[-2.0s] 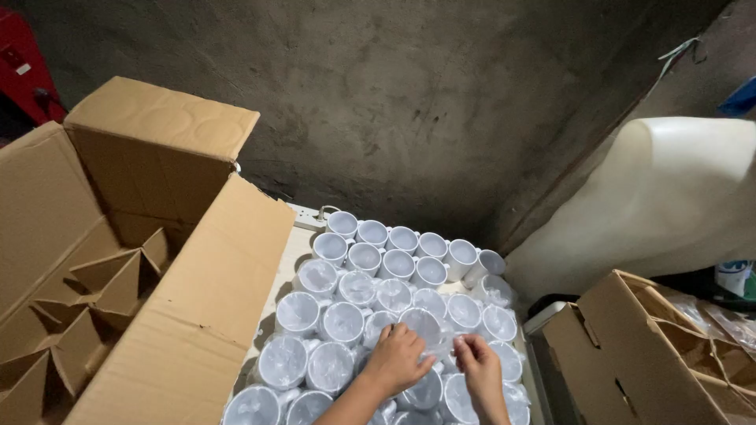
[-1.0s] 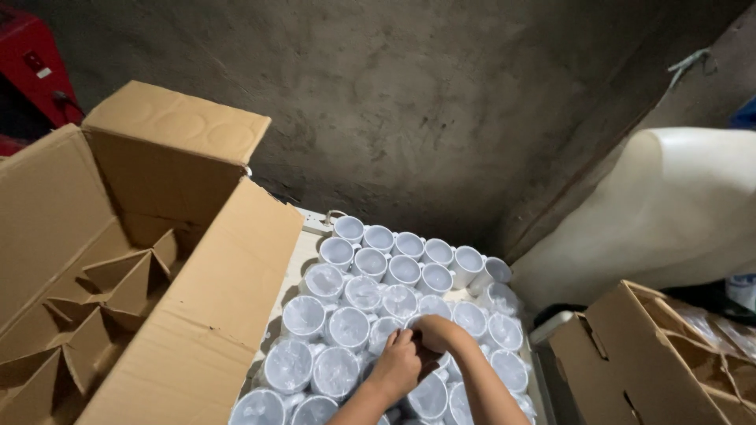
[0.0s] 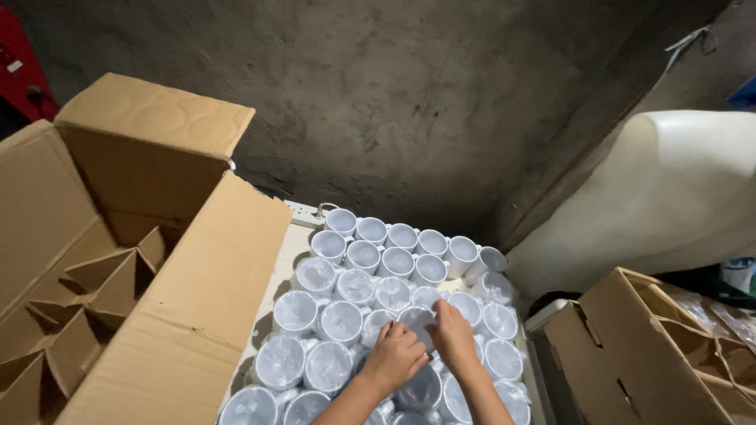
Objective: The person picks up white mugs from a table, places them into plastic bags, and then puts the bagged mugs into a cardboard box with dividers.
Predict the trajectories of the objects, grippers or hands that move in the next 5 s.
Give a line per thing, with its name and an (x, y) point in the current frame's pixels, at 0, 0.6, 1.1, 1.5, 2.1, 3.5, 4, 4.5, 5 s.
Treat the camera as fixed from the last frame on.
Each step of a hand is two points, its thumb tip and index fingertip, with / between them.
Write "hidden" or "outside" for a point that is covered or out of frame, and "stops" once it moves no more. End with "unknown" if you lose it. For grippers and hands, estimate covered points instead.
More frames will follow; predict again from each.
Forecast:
white mug in clear plastic bag: (417, 328) (416, 328) (416, 327) (417, 329) (479, 274) (465, 283) (462, 277) (472, 277) (472, 277)
white mug: (430, 270) (430, 270) (430, 270) (430, 270) (430, 270) (430, 270) (430, 270) (432, 266) (450, 258)
left hand: (426, 360)/(418, 355) (425, 360)/(418, 357) (425, 358)/(420, 355) (430, 359)/(424, 353) (430, 360)/(423, 327) (475, 312)/(464, 284) (454, 316)/(442, 288) (430, 328)/(415, 299) (414, 315)/(402, 288)
right hand: (428, 327)/(435, 310) (425, 323)/(428, 317) (425, 324)/(429, 317) (425, 322)/(427, 316) (483, 261)/(483, 253) (469, 272)/(467, 269) (454, 269)/(459, 261) (418, 276)/(439, 248) (431, 271)/(459, 236)

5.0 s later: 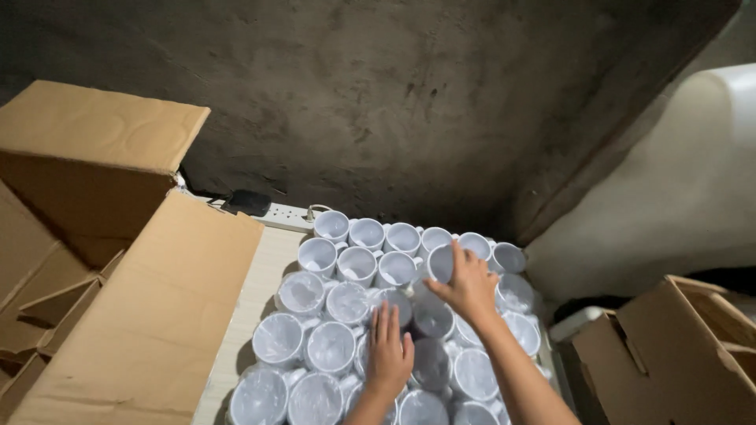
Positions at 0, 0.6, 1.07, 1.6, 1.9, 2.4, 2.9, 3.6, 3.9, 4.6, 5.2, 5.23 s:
white mug: (448, 267) (415, 330) (417, 330) (417, 332) (406, 331) (413, 332) stops
clear plastic bag: hidden hidden outside outside outside outside outside outside outside (378, 329) (356, 352) (355, 354)
left hand: (409, 336)/(394, 306) (412, 368)/(386, 318) (412, 371)/(387, 321) (412, 373)/(389, 323) (412, 368)/(378, 320) (655, 337)/(662, 299) outside outside (703, 317)/(704, 303) (347, 325)/(355, 325) (299, 329)/(302, 330) (300, 329)/(301, 330)
right hand: (426, 285)/(457, 241) (392, 349)/(431, 304) (393, 349)/(438, 307) (394, 351)/(440, 311) (422, 349)/(466, 301) outside outside/(754, 318) outside outside (418, 340)/(414, 339) stops

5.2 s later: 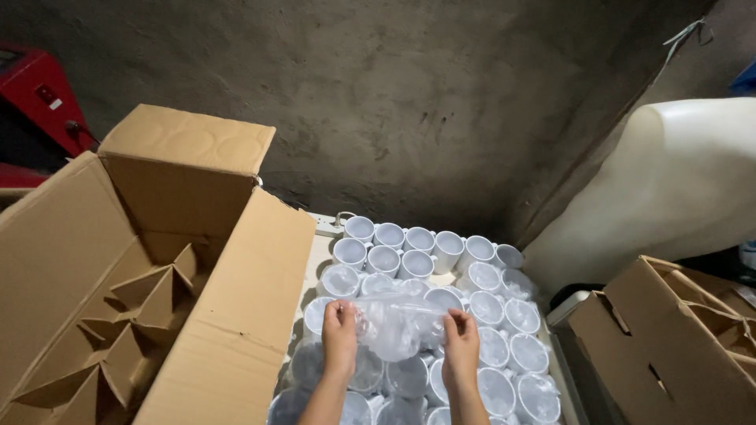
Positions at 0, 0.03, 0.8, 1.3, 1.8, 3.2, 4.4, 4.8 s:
clear plastic bag: (397, 325) (397, 325) (388, 329) (407, 313) (405, 338) (409, 364) (401, 342) (418, 291)
left hand: (350, 304)/(351, 306) (351, 304)/(350, 306) (338, 303)/(338, 305) (360, 315)/(369, 314) (403, 355)/(401, 351) (377, 366)/(378, 342) (374, 336)/(370, 310) (380, 292)/(385, 267)
right hand: (449, 315)/(449, 312) (448, 316)/(450, 311) (446, 329)/(438, 330) (411, 349)/(417, 334) (438, 336)/(432, 339) (423, 379)/(416, 367) (427, 357)/(426, 338) (459, 303)/(447, 292)

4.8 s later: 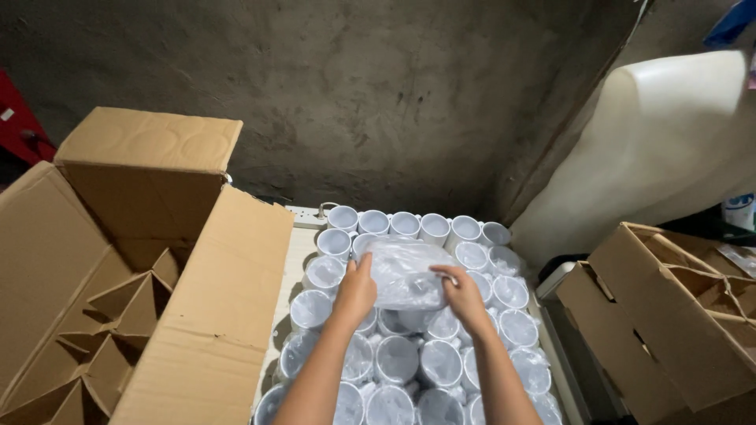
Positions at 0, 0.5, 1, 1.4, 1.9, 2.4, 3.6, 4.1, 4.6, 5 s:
white mug: (426, 292) (429, 298) (476, 293) (449, 303) (442, 327) (445, 330) (433, 311) (431, 314) (432, 311) (433, 306)
clear plastic bag: (404, 273) (384, 274) (398, 286) (434, 272) (425, 300) (432, 307) (431, 297) (432, 293) (438, 303) (442, 299)
left hand: (365, 278)/(368, 252) (342, 280)/(343, 255) (363, 283)/(363, 260) (421, 272)/(438, 280) (416, 314)/(422, 292) (425, 315)/(440, 291) (421, 304)/(417, 299) (448, 321)/(437, 297) (446, 315)/(436, 294) (456, 321)/(436, 290)
right hand: (445, 282)/(432, 272) (433, 286)/(441, 281) (501, 289)/(491, 287) (474, 290)/(465, 276) (464, 301)/(458, 304) (450, 305)/(457, 303) (445, 297)/(452, 304) (443, 297)/(450, 304) (464, 306)/(462, 308) (466, 307)/(460, 321)

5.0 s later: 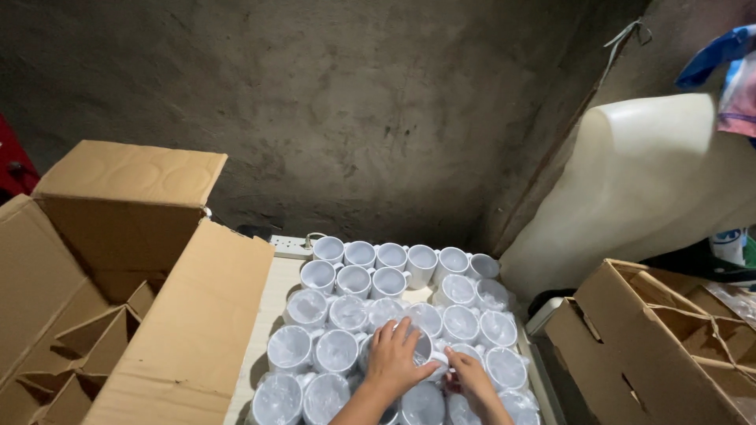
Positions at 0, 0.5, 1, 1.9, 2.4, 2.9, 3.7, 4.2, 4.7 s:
clear plastic bag: (424, 340) (424, 342) (431, 332) (431, 344) (428, 349) (415, 337) (409, 341) (412, 352) (411, 347)
left hand: (436, 365)/(416, 331) (431, 364)/(417, 332) (428, 359)/(409, 330) (422, 367)/(413, 326) (414, 369)/(414, 322) (413, 372)/(423, 334) (417, 378)/(417, 355) (423, 364)/(414, 367) (419, 365)/(415, 357)
right hand: (450, 347)/(445, 362) (429, 353)/(432, 358) (456, 338)/(454, 345) (459, 369)/(458, 389) (458, 376)/(463, 390) (428, 369)/(427, 367) (417, 345)/(427, 355) (436, 346)/(450, 331) (423, 365)/(422, 356)

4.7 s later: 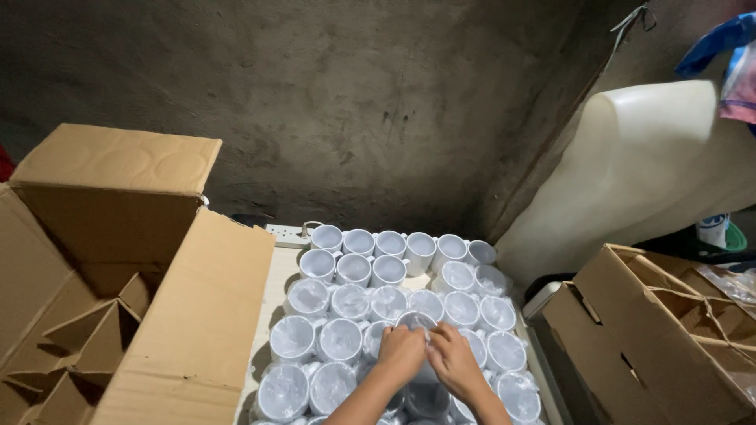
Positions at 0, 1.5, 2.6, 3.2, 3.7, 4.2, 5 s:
white mug: (417, 334) (417, 331) (403, 336) (419, 310) (434, 258) (429, 260) (426, 263)
clear plastic bag: (418, 329) (419, 328) (403, 334) (419, 306) (426, 252) (425, 256) (423, 262)
left hand: (426, 347)/(421, 340) (422, 334)/(425, 327) (395, 328)/(393, 319) (402, 323)/(393, 311) (425, 317)/(414, 295) (430, 324)/(417, 305) (431, 325)/(417, 306)
right hand: (431, 348)/(430, 338) (414, 367)/(423, 336) (406, 358)/(403, 304) (424, 349)/(402, 305) (448, 276)/(418, 255) (447, 269)/(415, 255) (442, 277)/(411, 268)

